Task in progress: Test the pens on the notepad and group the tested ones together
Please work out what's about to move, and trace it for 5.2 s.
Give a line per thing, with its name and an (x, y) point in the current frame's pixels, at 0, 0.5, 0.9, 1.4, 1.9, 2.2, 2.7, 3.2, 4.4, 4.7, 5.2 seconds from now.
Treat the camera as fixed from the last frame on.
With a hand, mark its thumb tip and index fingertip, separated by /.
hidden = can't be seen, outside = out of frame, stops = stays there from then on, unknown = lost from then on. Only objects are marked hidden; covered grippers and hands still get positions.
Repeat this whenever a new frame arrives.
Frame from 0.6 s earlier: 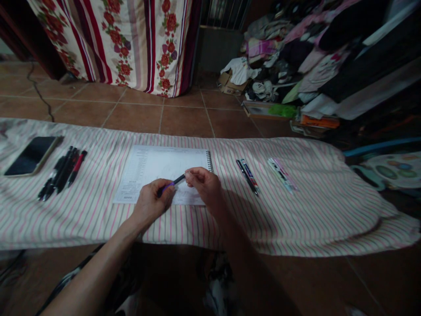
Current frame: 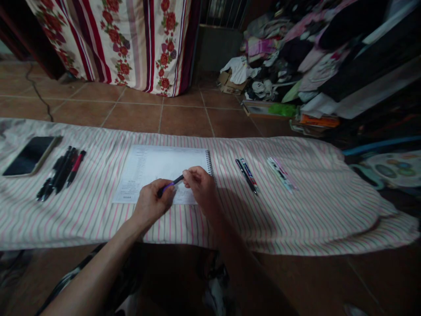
right hand: (184, 171)/(186, 176) (185, 173)/(181, 169) (183, 172)/(181, 171) (183, 170)/(182, 176) (185, 170)/(180, 167) (184, 172)/(181, 170) (188, 168)/(181, 167) (183, 171)/(180, 172) (186, 170)/(182, 169) (184, 170)/(182, 171) (181, 174)/(175, 173)

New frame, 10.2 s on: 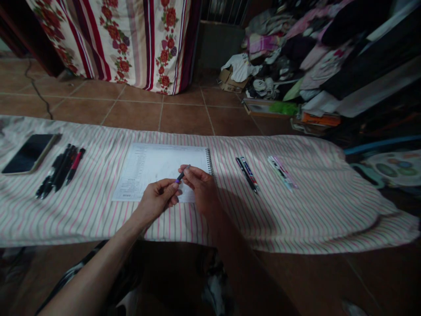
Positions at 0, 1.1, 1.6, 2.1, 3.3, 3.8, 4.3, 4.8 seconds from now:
purple pen with black grip: (178, 180) (177, 181) (175, 179) (180, 177) (184, 174) stops
left hand: (181, 184)/(181, 185) (181, 184)/(180, 186) (180, 182)/(178, 188) (167, 175)/(179, 189) (171, 190)/(171, 188) (174, 190)/(174, 190) (173, 187)/(174, 187) (173, 190)/(173, 190)
right hand: (185, 169)/(181, 167) (186, 166)/(179, 167) (179, 173)/(173, 172) (190, 166)/(186, 167) (194, 162)/(192, 165) (193, 164)/(190, 167) (194, 163)/(192, 166) (191, 163)/(189, 163)

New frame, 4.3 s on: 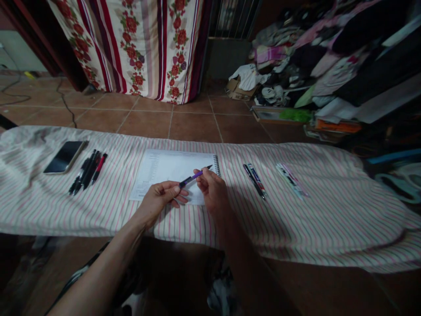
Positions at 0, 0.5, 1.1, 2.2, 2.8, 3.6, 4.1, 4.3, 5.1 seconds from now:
purple pen with black grip: (194, 177) (192, 179) (179, 183) (144, 172) (176, 180) (206, 172) (204, 176) stops
left hand: (184, 189)/(184, 190) (183, 192)/(183, 193) (178, 191)/(180, 191) (147, 181)/(146, 181) (178, 183)/(179, 183) (174, 189)/(177, 183) (182, 189)/(185, 181) stops
right hand: (202, 168)/(200, 171) (199, 169)/(197, 169) (187, 173)/(180, 168) (182, 172)/(179, 169) (179, 182)/(171, 177) (207, 162)/(194, 164) (192, 170)/(192, 171) stops

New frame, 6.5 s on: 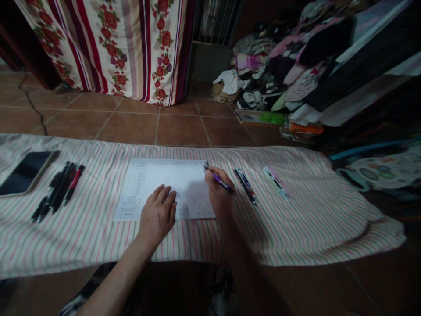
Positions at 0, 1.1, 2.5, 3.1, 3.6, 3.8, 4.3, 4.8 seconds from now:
purple pen with black grip: (219, 180) (272, 174) (252, 181) (245, 182) stops
right hand: (209, 172)/(208, 170) (267, 184)/(260, 180) (258, 191)/(257, 188) (251, 190)/(250, 188) (254, 189)/(252, 186) (252, 189)/(250, 188) (241, 189)/(245, 181) (243, 190)/(244, 182)

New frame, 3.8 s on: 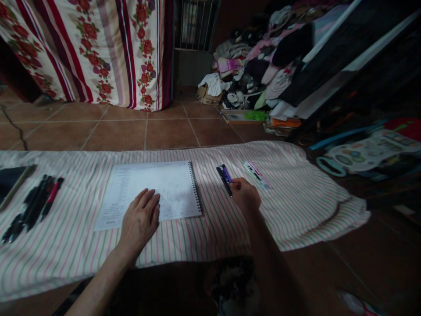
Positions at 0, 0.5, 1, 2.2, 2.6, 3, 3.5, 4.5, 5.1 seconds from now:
red and black pen: (53, 197) (53, 197) (53, 197) (53, 197) (53, 197) (53, 197) (53, 197) (53, 186) (118, 185)
left hand: (158, 205)/(160, 196) (158, 206)/(160, 195) (158, 205)/(159, 195) (158, 205)/(160, 195) (158, 204)/(160, 195) (152, 203)/(157, 195) (65, 200)/(60, 195) (63, 196)/(64, 190) (132, 187)/(128, 182)
right hand: (234, 184)/(233, 183) (224, 185)/(228, 177) (226, 185)/(227, 178) (209, 179)/(208, 174) (176, 189)/(174, 185) (171, 189)/(168, 185) (175, 188)/(173, 185) (175, 185)/(172, 182) (160, 192)/(158, 187)

